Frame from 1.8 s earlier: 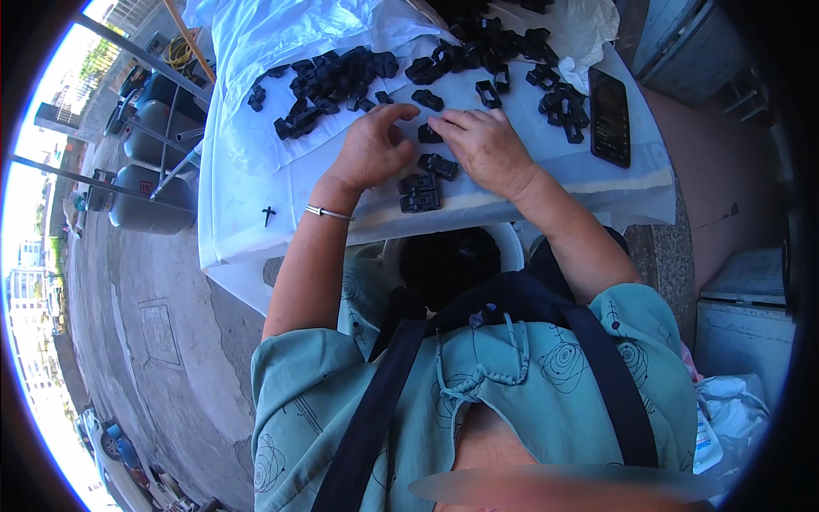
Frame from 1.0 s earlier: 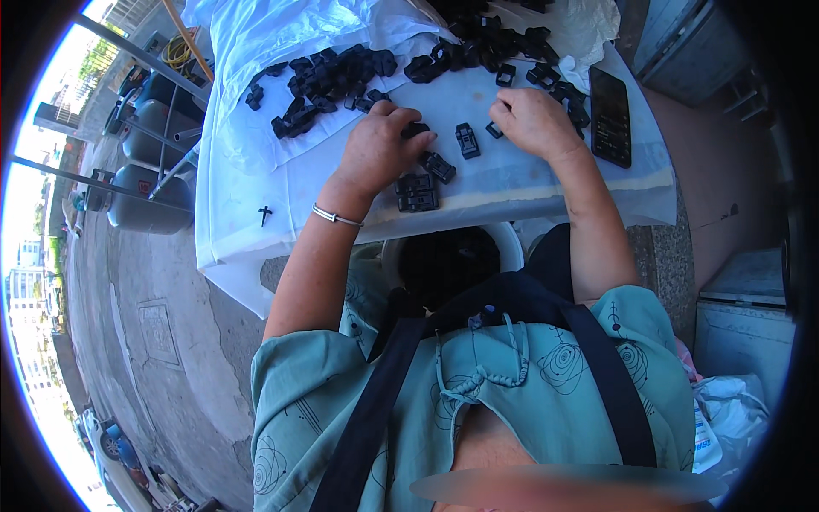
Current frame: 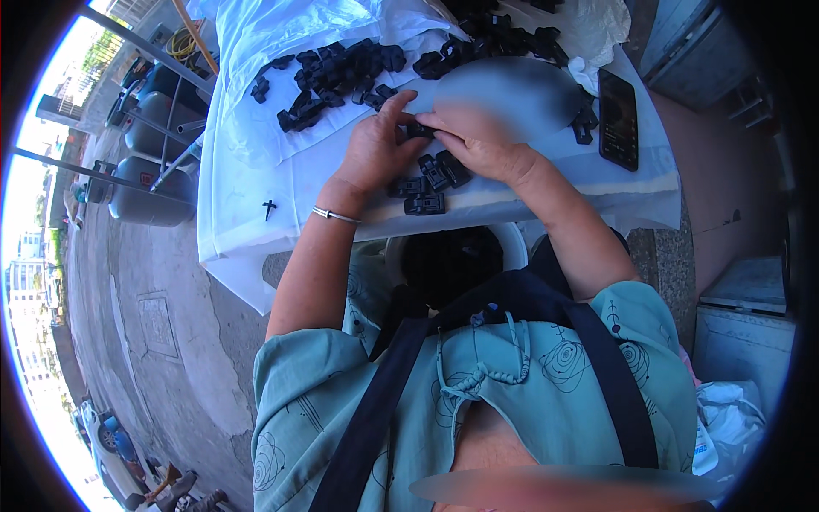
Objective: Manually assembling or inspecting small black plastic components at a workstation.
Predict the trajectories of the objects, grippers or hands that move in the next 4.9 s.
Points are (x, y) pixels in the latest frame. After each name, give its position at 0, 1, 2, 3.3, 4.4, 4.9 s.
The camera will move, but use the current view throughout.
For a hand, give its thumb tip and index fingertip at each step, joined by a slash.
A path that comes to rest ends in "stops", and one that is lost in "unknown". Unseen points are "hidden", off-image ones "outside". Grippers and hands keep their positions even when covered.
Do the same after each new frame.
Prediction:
black plastic connector: (417, 128) (439, 174) stops
black plastic connector: hidden (391, 123) (416, 125) (417, 132) (420, 152) (423, 162)
left hand: (422, 142)/(413, 96) (381, 118)/(375, 113) (409, 142)/(405, 99) (415, 149)/(410, 107) (417, 168)/(409, 118) (390, 122)/(380, 83)
right hand: (440, 130)/(422, 115) (493, 91)/(496, 86) (438, 137)/(420, 122) (432, 135)/(417, 112) (438, 156)/(418, 135) (448, 155)/(433, 129)

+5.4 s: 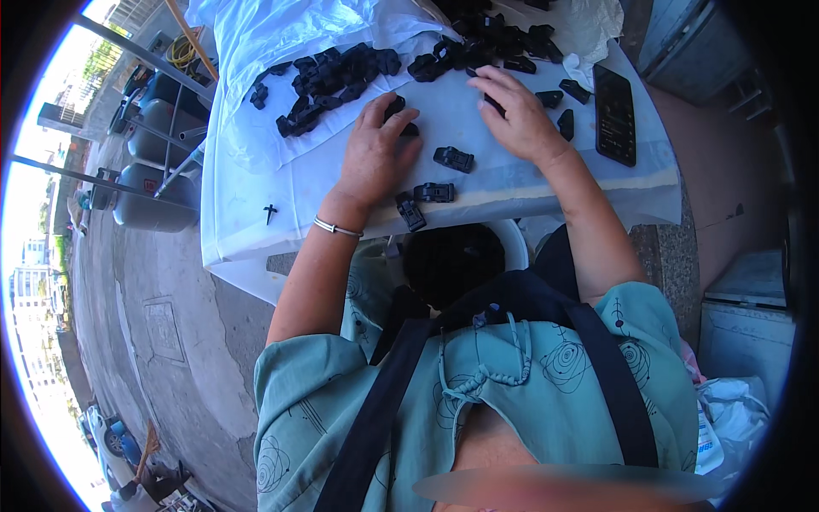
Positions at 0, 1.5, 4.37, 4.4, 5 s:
black plastic connector: (407, 128) (453, 125) (435, 163) stops
black plastic connector: (394, 108) (389, 108) (385, 118) (385, 118) (423, 138)
black plastic housing: hidden hidden (460, 118) (462, 118) (433, 134)
left hand: (411, 142)/(414, 115) (454, 140)/(448, 105) (374, 106)/(362, 107) (380, 115)/(369, 108) (386, 127)/(377, 96)
right hand: (488, 97)/(478, 74) (475, 133)/(473, 117) (465, 124)/(453, 104) (465, 121)/(453, 100) (436, 152)/(420, 137)

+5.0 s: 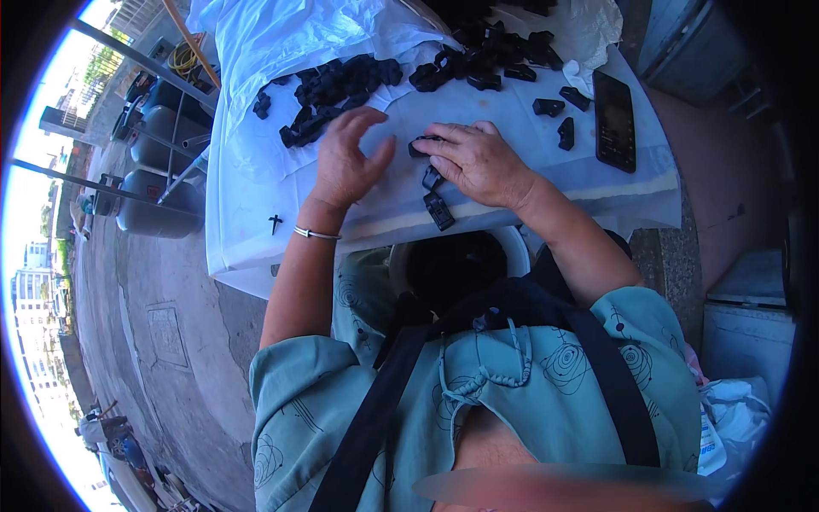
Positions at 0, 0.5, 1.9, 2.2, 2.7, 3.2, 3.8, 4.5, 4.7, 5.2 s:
black smartphone: (614, 122) (614, 122) (614, 122) (614, 122) (614, 122) (593, 101) (601, 104) (603, 116) stops
black plastic connector: (421, 147) (431, 160) hidden hidden hidden hidden hidden hidden hidden hidden
black plastic connector: hidden hidden (412, 131) (440, 143) (442, 162) (440, 164) (439, 164) (429, 166) (421, 172) (406, 184)
black plastic housing: hidden hidden (475, 129) (483, 145) (484, 157) (484, 157) (484, 157) (483, 157) (483, 154) (426, 171)
left hand: (386, 137)/(376, 107) (375, 83)/(352, 66) (404, 148)/(388, 110) (424, 166)/(419, 128) (434, 170)/(436, 152) (437, 170)/(435, 151) (436, 167)/(432, 149) (424, 151)/(421, 143) (427, 158)/(421, 141) (426, 182)/(414, 138)
right hand: (434, 161)/(418, 146) (463, 123)/(450, 100) (475, 134)/(471, 113) (480, 148)/(483, 127) (525, 122)/(544, 92) (570, 120)/(606, 91) (588, 123)/(617, 92) (500, 152)/(477, 129) (488, 151)/(479, 123) (445, 171)/(423, 153)

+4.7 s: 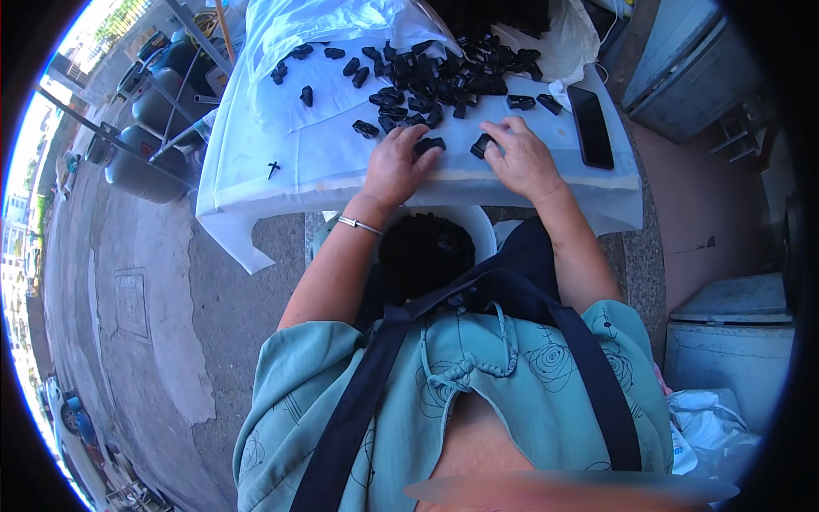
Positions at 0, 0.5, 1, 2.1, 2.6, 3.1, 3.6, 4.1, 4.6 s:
black plastic connector: (429, 146) (417, 148) (443, 164) (443, 164) (443, 164) (443, 164) (443, 164) (443, 164) hidden
black plastic housing: (482, 145) (430, 150) hidden hidden hidden hidden hidden hidden hidden
black plastic connector: hidden hidden (435, 116) (426, 145) (418, 143) (439, 157) stops
black plastic connector: hidden hidden hidden hidden hidden (397, 127) (409, 133) (420, 142) (428, 153)
black plastic housing: hidden hidden hidden hidden hidden (464, 94) (467, 138) (438, 125) (460, 140)
left hand: (428, 145)/(425, 130) (423, 167)/(419, 125) (435, 129)/(434, 108) (425, 156)/(426, 140) (418, 159)/(416, 129) (397, 141)/(391, 121) (404, 156)/(405, 145) (416, 157)/(414, 146) (420, 168)/(417, 155)
right hand: (484, 148)/(480, 123) (443, 159)/(427, 138) (450, 149)/(442, 128) (453, 139)/(446, 115) (436, 151)/(419, 131) (457, 96)/(453, 76) (472, 134)/(466, 120) (442, 134)/(435, 113) (461, 152)/(454, 126)

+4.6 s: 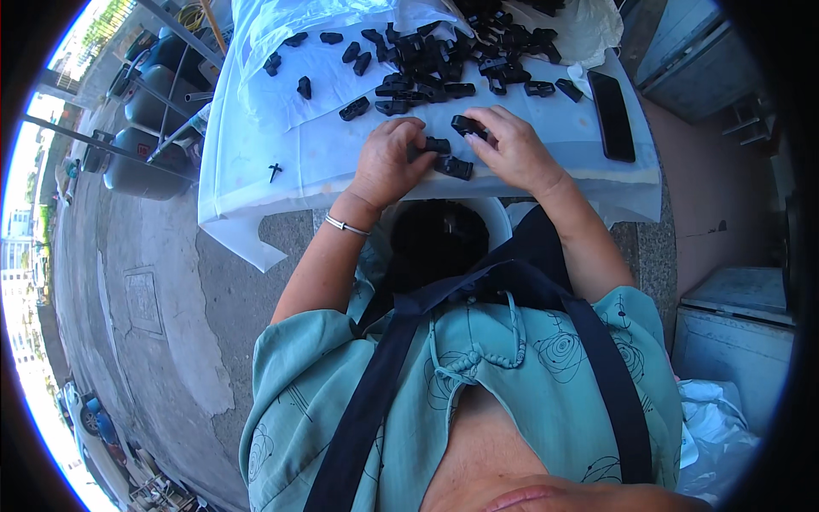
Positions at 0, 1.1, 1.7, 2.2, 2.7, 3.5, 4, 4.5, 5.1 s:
black plastic connector: (435, 145) (440, 170) stops
black plastic housing: hidden (498, 89) (488, 126) (488, 126) (488, 126) (488, 126) (488, 126) (483, 127) (439, 134)
black plastic connector: hidden hidden hidden hidden hidden (446, 121) (443, 132) (449, 138) (440, 138)
left hand: (428, 156)/(424, 142) (431, 107)/(441, 91) (442, 151)/(443, 132) (442, 176)/(450, 147) (443, 156)/(445, 141) (431, 138)/(431, 111) (423, 138)/(421, 120) (430, 150)/(425, 137) (423, 149)/(419, 104)
right hand: (469, 139)/(462, 112) (496, 95)/(497, 81) (488, 16)/outside outside (469, 10)/(473, 4) (508, 119)/(518, 106) (513, 117)/(523, 115) (481, 134)/(482, 111) (449, 139)/(432, 127)

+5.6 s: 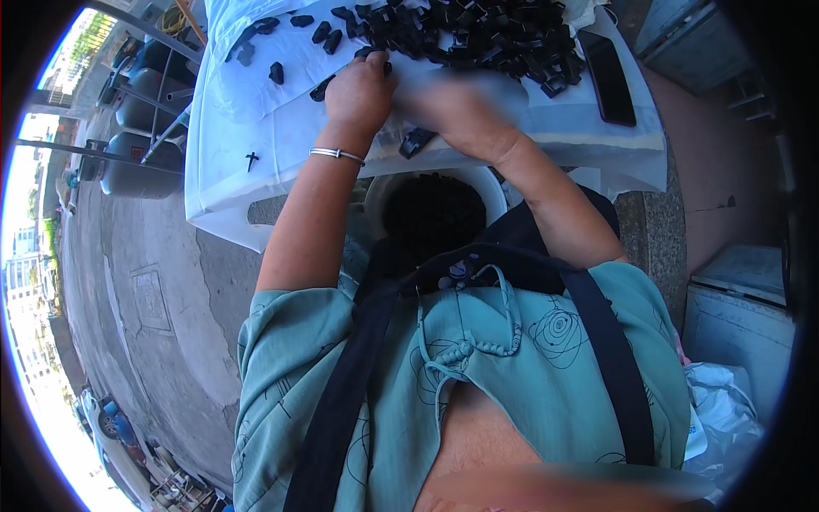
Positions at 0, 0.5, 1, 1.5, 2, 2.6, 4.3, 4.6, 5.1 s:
black plastic connector: (410, 118) (417, 134) stops
black plastic connector: (385, 68) (383, 85) (381, 105) (399, 97) (415, 103) (433, 113) stops
black plastic connector: hidden hidden hidden hidden hidden (425, 77) (462, 101) stops
black plastic housing: hidden hidden hidden hidden hidden hidden (480, 81) (478, 85) (444, 84)
left hand: (391, 73)/(381, 55) (393, 75)/(373, 96) (397, 118)/(390, 83) (399, 119)/(394, 90) (407, 79)/(416, 56) (410, 74)/(402, 76) (416, 74)/(412, 68) (403, 65)/(394, 55) (438, 109)/(438, 62)
right hand: (427, 113)/(410, 101) (461, 74)/(464, 67) (419, 103)/(403, 85) (426, 106)/(409, 94) (447, 106)/(431, 88) (486, 95)/(469, 76) (479, 84)/(486, 71) (473, 85)/(484, 69) (460, 85)/(446, 67)

